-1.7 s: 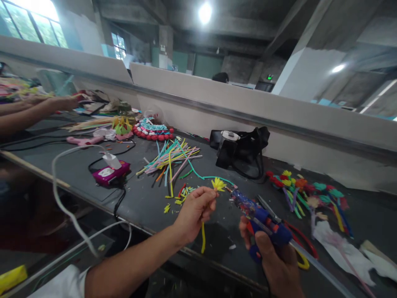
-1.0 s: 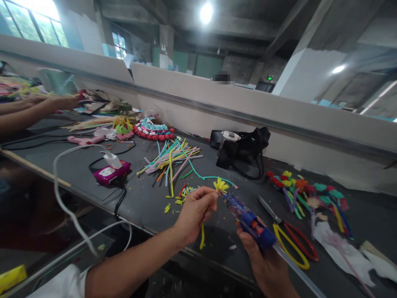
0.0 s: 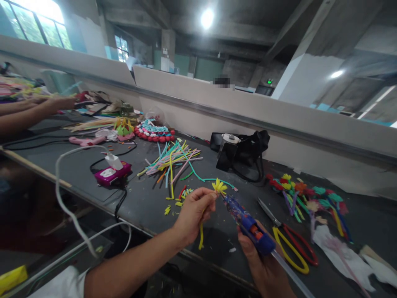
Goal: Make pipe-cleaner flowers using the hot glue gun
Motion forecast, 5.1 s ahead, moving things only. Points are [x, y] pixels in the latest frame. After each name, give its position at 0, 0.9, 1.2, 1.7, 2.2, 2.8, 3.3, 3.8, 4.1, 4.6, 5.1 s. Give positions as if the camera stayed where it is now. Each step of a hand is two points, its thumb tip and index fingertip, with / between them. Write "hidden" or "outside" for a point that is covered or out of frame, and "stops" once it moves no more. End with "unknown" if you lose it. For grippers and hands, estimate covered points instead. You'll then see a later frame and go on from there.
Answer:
yellow pipe-cleaner flower with stem: [218, 191] [183, 175] [178, 175] [188, 180] [229, 202] [208, 184] [222, 196] [230, 200] [235, 208] stops
blue hot glue gun: [249, 225] [233, 222] [233, 227] stops
short yellow pipe-cleaner piece: hidden hidden hidden [202, 197] [230, 213] [221, 200] [233, 211] [248, 210] [241, 210] stops
left hand: [218, 195]/[216, 198] [185, 179]/[185, 181] [179, 178]/[178, 181] [191, 184]/[190, 187] [230, 207]/[225, 211] [223, 194]/[219, 197] [231, 204]/[229, 212] [231, 202]/[235, 210] [238, 209]/[239, 219] [241, 214]/[243, 223] [238, 215]/[242, 222]
right hand: [240, 239]/[241, 244] [231, 233]/[238, 231] [221, 213]/[219, 211] [206, 200]/[206, 204] [227, 212]/[227, 219] [233, 243]/[229, 243] [234, 214]/[232, 206] [253, 211]/[252, 209] [247, 211]/[246, 209] [246, 210]/[244, 209] [243, 210]/[243, 209]

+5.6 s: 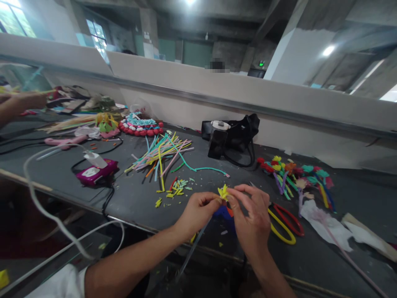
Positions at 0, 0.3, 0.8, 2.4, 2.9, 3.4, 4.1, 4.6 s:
yellow pipe-cleaner flower with stem: [223, 197] [221, 194] [223, 195] [203, 188] [204, 183] [201, 179] [207, 183] [207, 183]
blue hot glue gun: [226, 214] [226, 214] [226, 214] [226, 214] [222, 211] [256, 197] [237, 211] [234, 212]
left hand: [224, 201]/[228, 207] [219, 195]/[225, 205] [222, 198]/[221, 207] [200, 189]/[198, 201] [204, 187]/[211, 194] [203, 182]/[209, 187] [209, 186]/[209, 194] [208, 187]/[206, 196]
right hand: [232, 197]/[229, 191] [240, 200]/[238, 193] [230, 199]/[230, 197] unknown

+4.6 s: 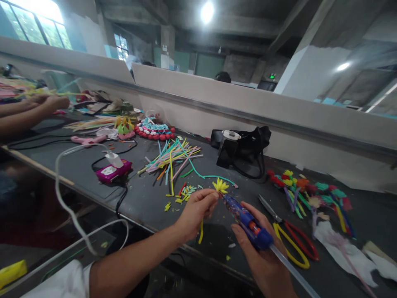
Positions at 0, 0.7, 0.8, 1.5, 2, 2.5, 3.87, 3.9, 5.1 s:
yellow pipe-cleaner flower with stem: [219, 190] [217, 189] [215, 188] [184, 171] [176, 170] [189, 175] [224, 192] stops
blue hot glue gun: [248, 223] [253, 230] [260, 229] [236, 220] stops
short yellow pipe-cleaner piece: hidden hidden hidden hidden hidden [197, 216] [227, 201] [227, 201] [244, 199]
left hand: [221, 195]/[217, 203] [218, 193]/[222, 199] [216, 191]/[221, 198] [185, 175]/[191, 177] [179, 174]/[184, 178] [191, 178]/[195, 184] [229, 196]/[222, 205] [229, 196]/[221, 205] [227, 194]/[231, 201]
right hand: [235, 224]/[244, 205] [239, 226]/[250, 207] [242, 220]/[260, 200] [237, 226]/[238, 201] [194, 205]/[188, 201] [201, 208]/[198, 210] [231, 202]/[229, 203] [231, 202]/[230, 204] [247, 202]/[245, 200]

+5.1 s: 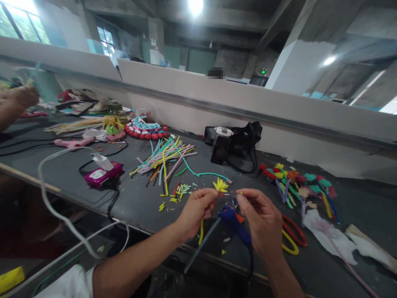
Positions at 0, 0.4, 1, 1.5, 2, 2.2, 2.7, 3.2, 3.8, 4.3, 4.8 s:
yellow pipe-cleaner flower with stem: [219, 190] [223, 195] [223, 196] [223, 198] [222, 256] outside outside outside outside outside outside
short yellow pipe-cleaner piece: [236, 195] [225, 197] [225, 197] hidden hidden hidden hidden hidden hidden hidden hidden
left hand: [219, 192]/[224, 198] [222, 196]/[220, 204] [223, 199]/[223, 207] [225, 201]/[224, 208] [229, 269]/[224, 281] outside outside outside unknown
right hand: [239, 198]/[237, 196] [230, 199]/[229, 198] [231, 199]/[230, 199] [231, 201]/[230, 196] outside outside outside outside unknown

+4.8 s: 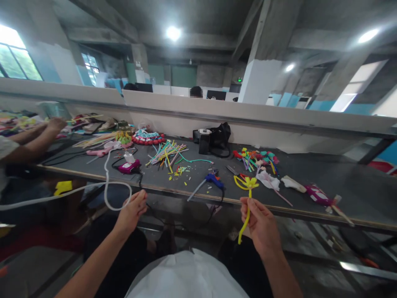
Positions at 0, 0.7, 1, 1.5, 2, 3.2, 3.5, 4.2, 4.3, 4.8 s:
yellow pipe-cleaner flower with stem: [251, 190] [253, 181] [286, 187] [269, 188] [255, 188] [208, 191] [205, 190] [190, 181] [194, 180] [197, 182]
left hand: [150, 190]/[148, 198] [229, 212]/[228, 221] [194, 220]/[192, 223] unknown
right hand: [248, 200]/[241, 199] [245, 190]/[241, 190] [271, 193]/[268, 192] [259, 197]/[255, 195] [250, 199]/[244, 197] [229, 206]/[228, 196] [207, 210]/[206, 202] [214, 226]/[220, 225] [214, 220]/[214, 215] [212, 216]/[208, 222]

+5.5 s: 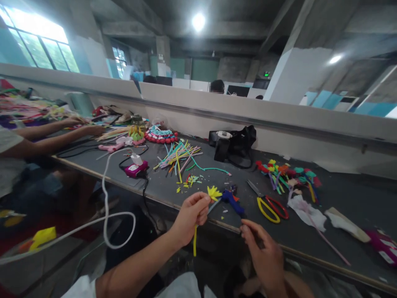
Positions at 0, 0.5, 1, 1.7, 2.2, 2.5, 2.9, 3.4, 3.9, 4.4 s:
yellow pipe-cleaner flower with stem: [212, 196] [215, 171] [213, 173] [218, 173] [207, 165] stops
blue hot glue gun: [231, 199] [231, 199] [231, 199] [231, 199] [229, 197] [230, 199] [243, 180] [231, 179] [232, 184] [233, 185]
left hand: [212, 197]/[212, 204] [215, 173]/[214, 178] [211, 174]/[211, 179] [213, 178]/[218, 177] [206, 165]/[208, 172] [206, 165]/[208, 170] [206, 166]/[207, 170] [207, 166]/[206, 171] stops
right hand: [244, 228]/[241, 222] [227, 181]/[226, 173] [230, 171]/[230, 171] [224, 175]/[221, 172] [227, 197]/[231, 189] [230, 199]/[232, 190] [241, 178]/[238, 179] [223, 178]/[221, 184] [222, 186]/[224, 187] [223, 188]/[225, 188]

